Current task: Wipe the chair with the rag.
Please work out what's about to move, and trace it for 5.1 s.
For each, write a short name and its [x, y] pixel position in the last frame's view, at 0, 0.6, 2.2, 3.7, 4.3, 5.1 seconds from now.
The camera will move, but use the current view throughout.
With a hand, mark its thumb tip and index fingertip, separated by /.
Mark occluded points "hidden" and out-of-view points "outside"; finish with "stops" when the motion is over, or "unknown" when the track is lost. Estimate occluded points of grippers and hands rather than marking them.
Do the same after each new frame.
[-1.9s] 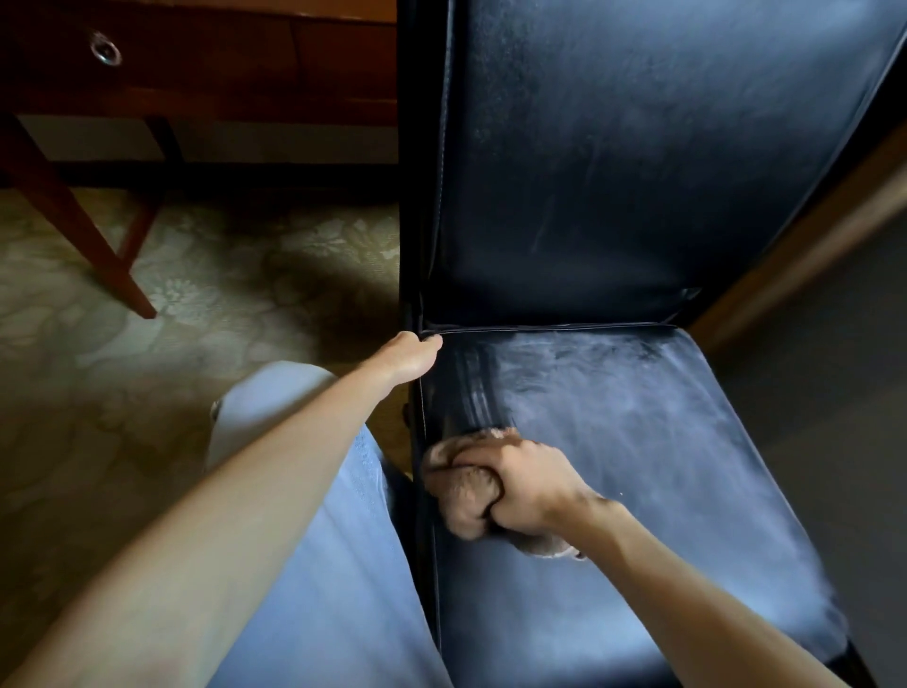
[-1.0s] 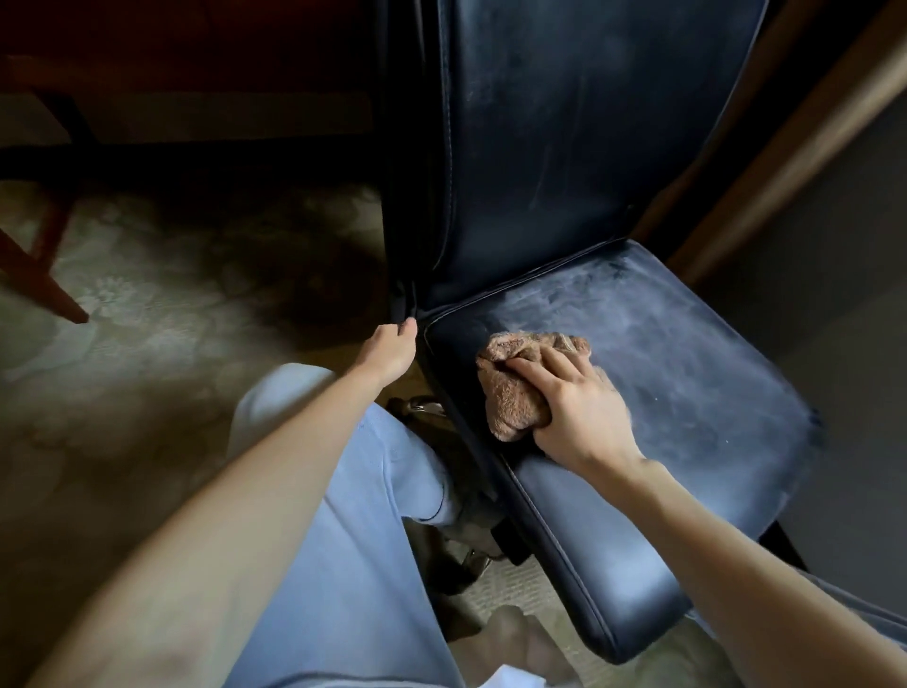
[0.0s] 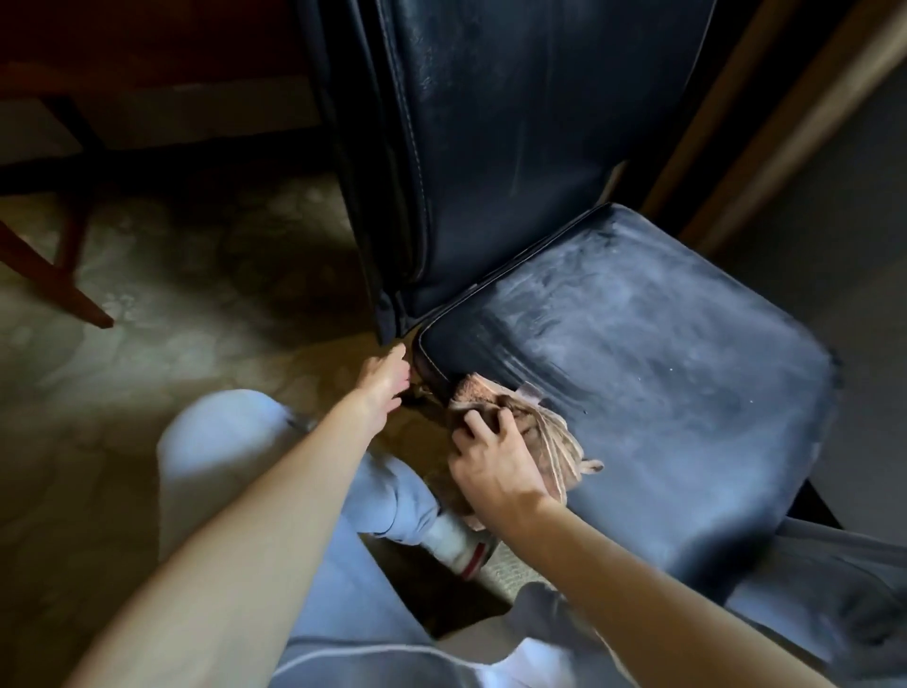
brown rag: [527, 433] [549, 507] [383, 418] [399, 483] [428, 400] [423, 393]
black leather swivel chair: [567, 291] [544, 329] [535, 306] [531, 320] [528, 304] [542, 296]
left hand: [404, 351]/[404, 367] [314, 368]/[311, 371] [338, 295]/[390, 302] [328, 273]/[366, 277] stops
right hand: [469, 479]/[466, 452] [499, 560]/[489, 511] [386, 389]/[387, 384] [382, 462]/[381, 445] [438, 393]/[438, 375] [435, 371]/[402, 359]

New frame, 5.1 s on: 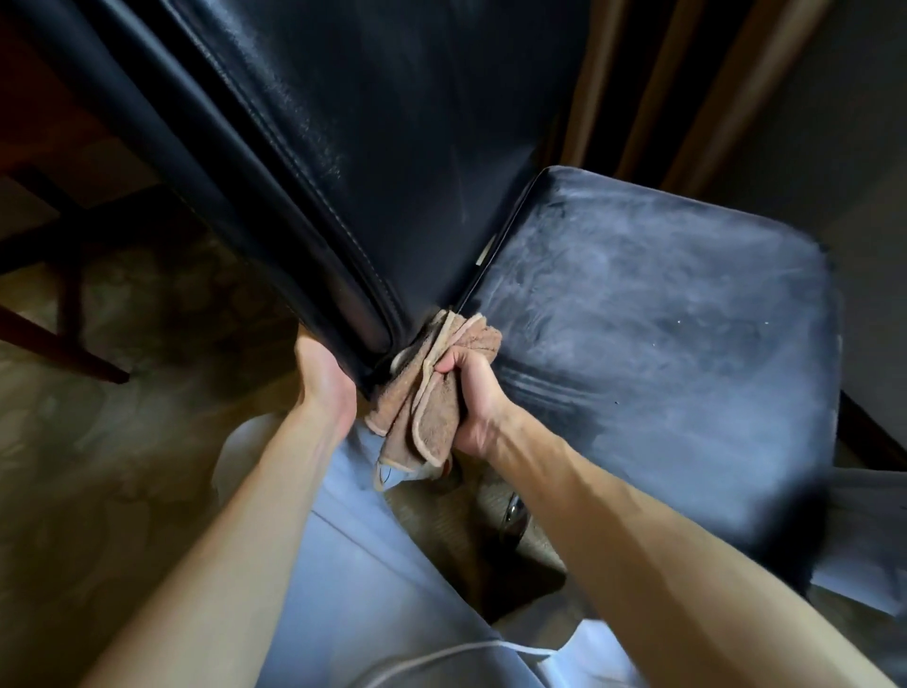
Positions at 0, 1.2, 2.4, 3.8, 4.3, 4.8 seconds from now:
brown rag: [429, 394] [596, 465] [446, 339] [506, 375] [466, 361] [723, 480]
black leather swivel chair: [531, 270] [544, 269] [541, 254] [525, 262] [530, 246] [531, 256]
left hand: [311, 300]/[351, 285] [373, 315]/[402, 357] [372, 352]/[418, 351] [358, 354]/[442, 357] [371, 348]/[422, 359] [372, 350]/[426, 385]
right hand: [436, 370]/[401, 365] [627, 543]/[571, 484] [420, 391]/[405, 361] [475, 419]/[473, 412] [428, 420]/[408, 389] [720, 551]/[700, 538]

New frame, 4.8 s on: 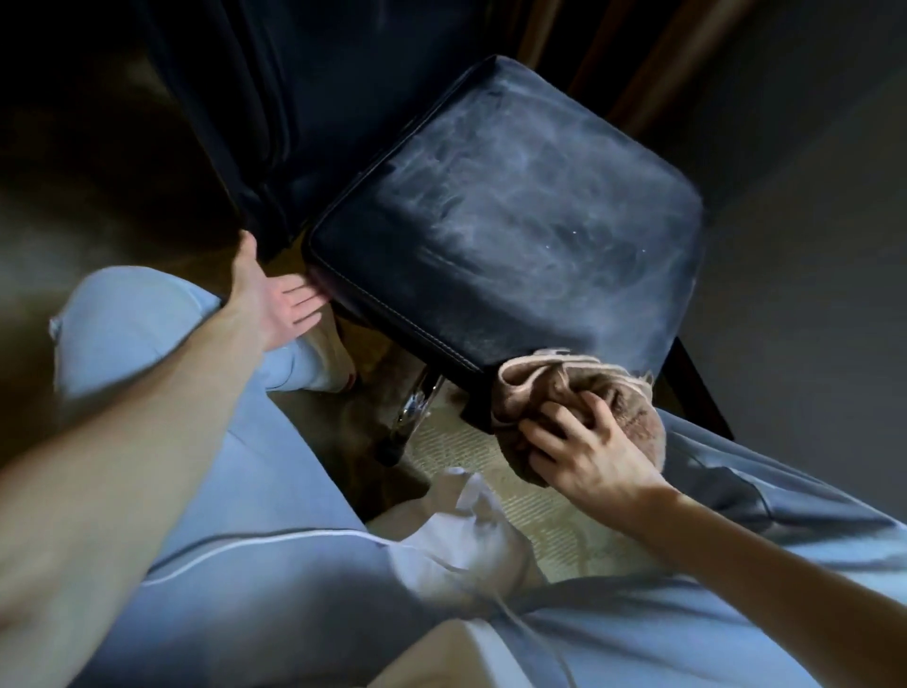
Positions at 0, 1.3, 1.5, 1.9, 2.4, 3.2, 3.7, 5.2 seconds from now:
brown rag: [574, 404] [614, 465] [545, 374] [408, 279] [526, 345] [636, 417] [519, 314] [389, 133]
black leather swivel chair: [446, 163] [453, 183] [445, 173] [440, 165] [432, 179] [436, 185] [433, 186] [444, 108]
left hand: [249, 227]/[314, 284] [357, 263]/[375, 298] [348, 256]/[376, 290] [350, 294]/[384, 302] [325, 265]/[357, 306] [327, 262]/[358, 307] [328, 291]/[362, 342] [280, 200]/[279, 237]
right hand: [558, 463]/[544, 452] [598, 511]/[591, 507] [558, 407]/[531, 369] [381, 323]/[399, 236] [503, 375]/[536, 338] [648, 394]/[657, 395] [472, 331]/[511, 298] [396, 183]/[411, 92]

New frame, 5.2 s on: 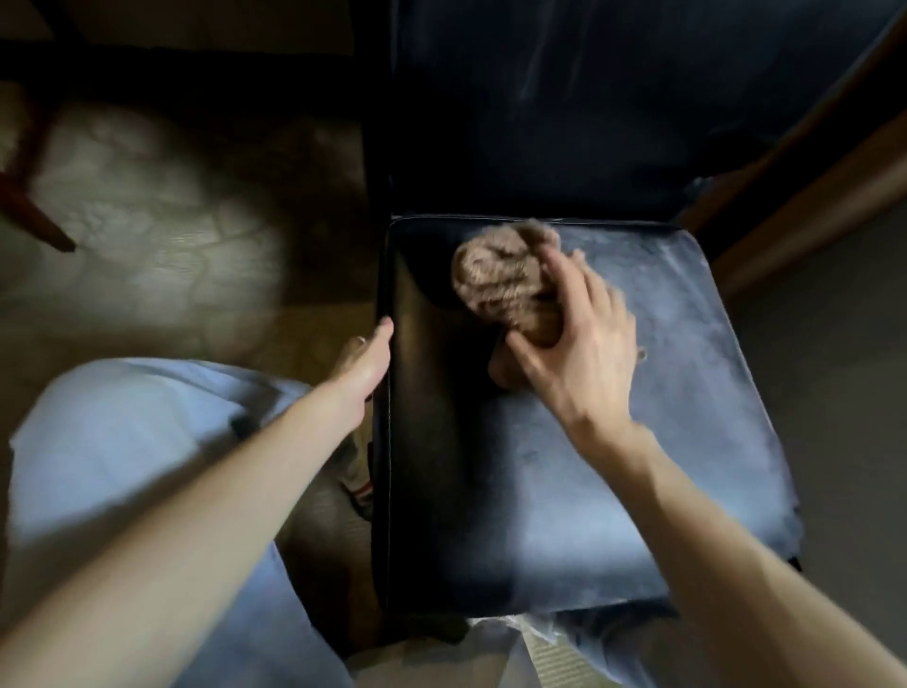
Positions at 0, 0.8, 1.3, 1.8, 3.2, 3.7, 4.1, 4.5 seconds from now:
brown rag: [517, 291] [471, 230] [451, 406] [567, 296] [446, 435] [549, 348] [552, 294] [595, 269]
black leather swivel chair: [567, 248] [571, 262] [594, 256] [590, 253] [594, 261] [600, 256] [578, 248] [578, 264]
left hand: [386, 313]/[373, 338] [385, 301]/[385, 332] [379, 307]/[369, 329] [380, 340]/[374, 352] [382, 320]/[372, 326] [382, 330]/[373, 332] [408, 341]/[373, 334] [407, 309]/[381, 293]
right hand: [513, 340]/[549, 256] [462, 225]/[482, 199] [433, 418]/[449, 373] [584, 309]/[601, 283] [471, 470]/[488, 410] [603, 347]/[584, 358] [520, 298]/[556, 236] [572, 243]/[586, 217]

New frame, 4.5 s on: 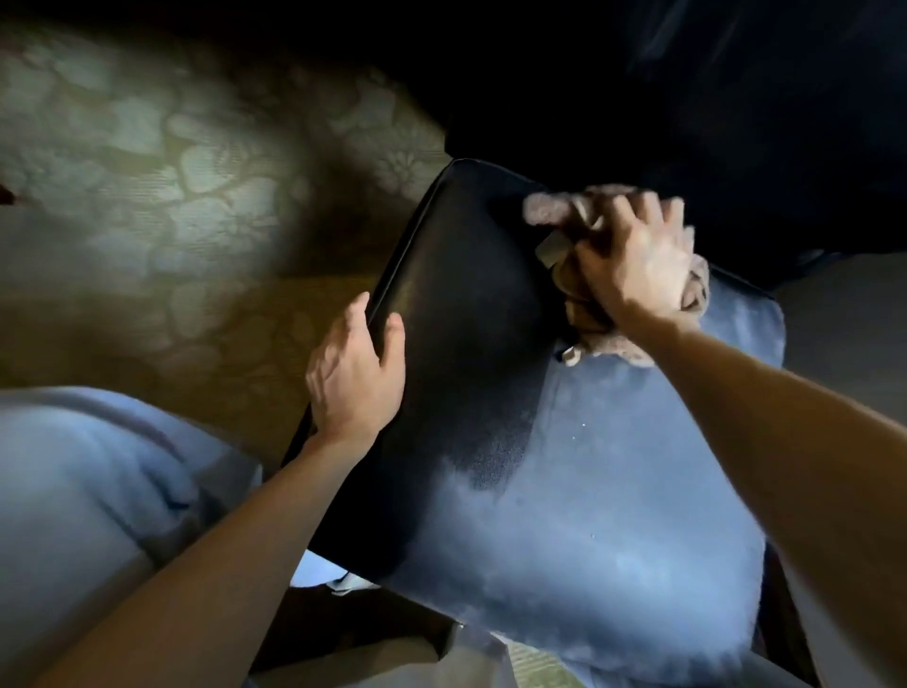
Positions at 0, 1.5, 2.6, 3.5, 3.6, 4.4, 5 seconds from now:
brown rag: [612, 272] [583, 381] [477, 588] [536, 606] [556, 618] [382, 568] [618, 654]
black leather swivel chair: [595, 270] [647, 292] [616, 296] [606, 304] [607, 300] [606, 307] [613, 302]
left hand: [392, 315]/[362, 291] [348, 342]/[334, 332] [381, 377]/[340, 358] [320, 355]/[306, 374] [327, 351]/[306, 369] [346, 380]/[323, 386] [333, 355]/[310, 364]
right hand: [588, 241]/[607, 209] [596, 381]/[632, 278] [473, 637]/[450, 624] [508, 648]/[493, 634] [529, 656]/[515, 641] [311, 606]/[305, 557] outside/[575, 656]

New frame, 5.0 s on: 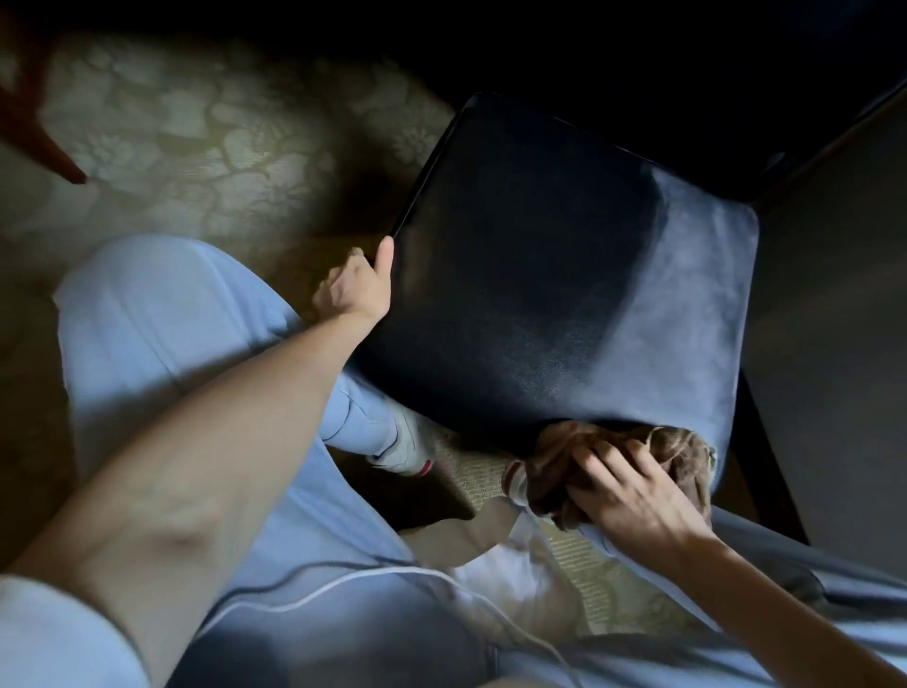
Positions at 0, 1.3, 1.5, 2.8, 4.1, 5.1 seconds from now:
brown rag: [621, 468] [549, 347] [542, 359] [621, 271] [687, 272] [535, 333]
black leather swivel chair: [602, 184] [617, 195] [623, 197] [635, 208] [647, 213] [649, 225]
left hand: [381, 240]/[359, 261] [470, 284]/[450, 252] [470, 284]/[450, 242] [459, 243]/[452, 203] [476, 266]/[455, 210] [457, 267]/[450, 213]
right hand: [600, 504]/[586, 473] [561, 397]/[560, 329] [522, 392]/[530, 343] [606, 283]/[634, 256] [660, 267]/[707, 231] [554, 343]/[566, 303]

